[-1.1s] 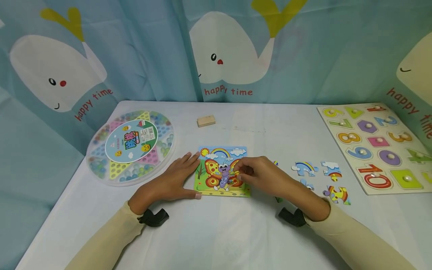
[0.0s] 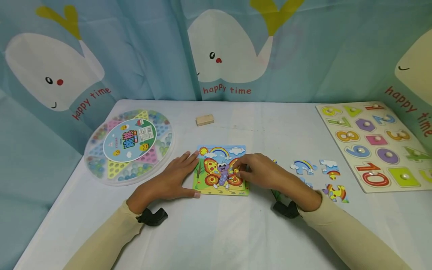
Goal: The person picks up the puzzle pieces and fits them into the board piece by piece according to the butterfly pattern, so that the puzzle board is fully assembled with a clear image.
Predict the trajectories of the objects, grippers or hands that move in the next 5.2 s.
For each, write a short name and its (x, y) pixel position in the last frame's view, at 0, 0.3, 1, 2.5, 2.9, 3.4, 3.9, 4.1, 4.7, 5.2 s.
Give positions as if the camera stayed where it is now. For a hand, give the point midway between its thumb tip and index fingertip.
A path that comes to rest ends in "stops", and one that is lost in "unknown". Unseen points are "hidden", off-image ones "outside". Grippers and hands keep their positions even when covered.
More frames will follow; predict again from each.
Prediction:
right hand: (243, 172) (241, 179) (241, 183) (258, 175) (268, 182) (281, 187) (288, 189) (288, 189) (290, 191) (292, 189)

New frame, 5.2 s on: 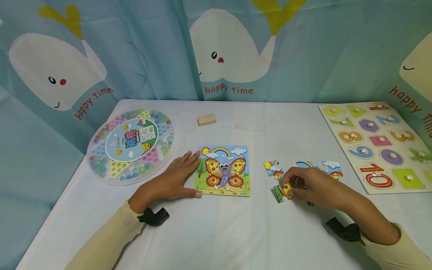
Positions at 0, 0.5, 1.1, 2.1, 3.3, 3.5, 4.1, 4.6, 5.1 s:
green tree and wing puzzle piece: (283, 193) (288, 191) (283, 186) (270, 181) (233, 165) (227, 166) (211, 166) (209, 167) (207, 168)
right hand: (294, 189) (297, 187) (294, 184) (284, 177) (246, 161) (240, 161) (225, 161) (220, 164) (219, 163)

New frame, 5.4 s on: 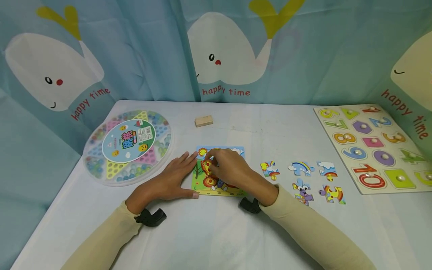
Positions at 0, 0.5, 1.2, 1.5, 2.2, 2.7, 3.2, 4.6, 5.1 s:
right hand: (216, 164) (217, 164) (217, 166) (219, 165) (238, 164) (257, 164) (268, 170) (307, 187) (311, 192)

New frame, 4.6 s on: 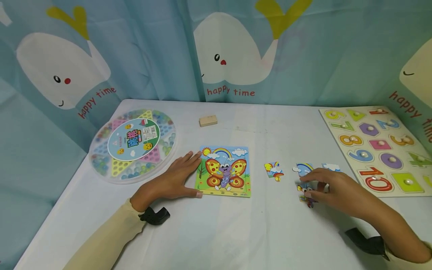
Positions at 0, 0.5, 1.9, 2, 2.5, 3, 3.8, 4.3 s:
purple butterfly face puzzle piece: (307, 194) (307, 195) (307, 197) (306, 196) (305, 190) (292, 188) (280, 183) (271, 182)
right hand: (311, 188) (316, 194) (318, 192) (318, 190) (321, 189) (306, 180) (295, 177) (287, 175)

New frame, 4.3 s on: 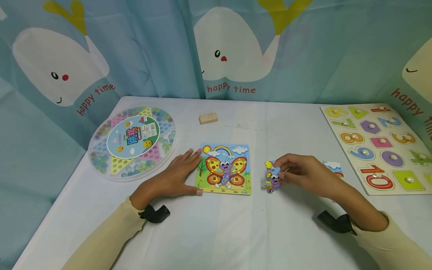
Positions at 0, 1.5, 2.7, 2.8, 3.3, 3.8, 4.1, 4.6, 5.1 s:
purple butterfly face puzzle piece: (272, 180) (232, 169) (225, 168) stops
right hand: (287, 173) (248, 163) (233, 159) (232, 159) (232, 160) (231, 166) stops

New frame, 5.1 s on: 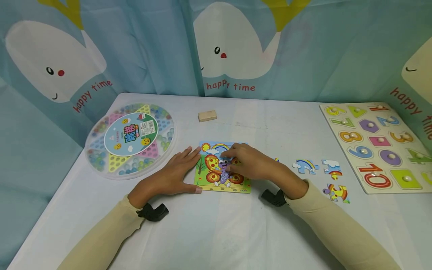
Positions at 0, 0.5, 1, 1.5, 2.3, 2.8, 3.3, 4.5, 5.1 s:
right hand: (232, 162) (243, 155) (258, 156) (274, 162) (303, 170) (324, 176) (342, 181) (349, 195) (348, 194)

